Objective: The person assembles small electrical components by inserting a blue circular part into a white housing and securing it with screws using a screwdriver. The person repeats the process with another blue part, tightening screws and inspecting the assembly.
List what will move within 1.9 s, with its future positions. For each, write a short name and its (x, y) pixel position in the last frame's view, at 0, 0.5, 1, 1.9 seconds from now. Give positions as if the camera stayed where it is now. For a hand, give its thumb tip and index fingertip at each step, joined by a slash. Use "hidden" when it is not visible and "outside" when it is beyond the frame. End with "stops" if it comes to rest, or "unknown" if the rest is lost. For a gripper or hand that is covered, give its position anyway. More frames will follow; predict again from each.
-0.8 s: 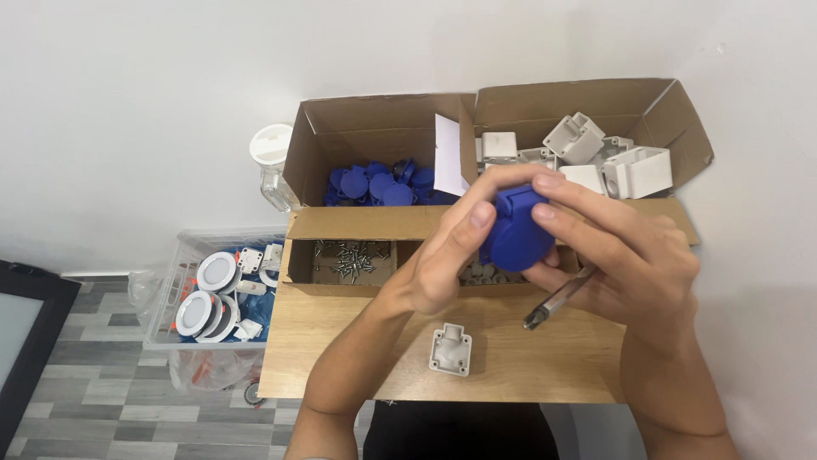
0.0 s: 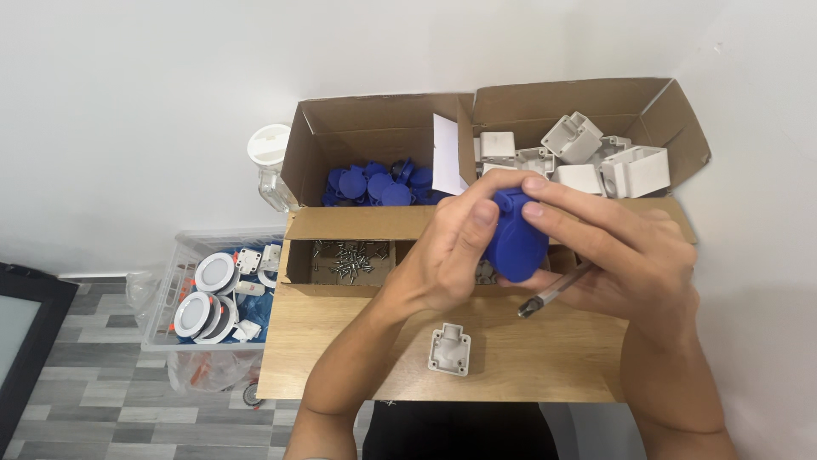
blue round socket part with black insert: (514, 235) (519, 238) (524, 238) (522, 215)
screwdriver: (557, 290) (551, 289) (548, 294) (607, 242)
left hand: (489, 207)/(544, 185) (483, 205)/(541, 183) (480, 199)/(548, 199) (538, 249)/(530, 169)
right hand: (526, 268)/(530, 210) (515, 285)/(529, 208) (533, 289)/(539, 211) (566, 232)/(569, 169)

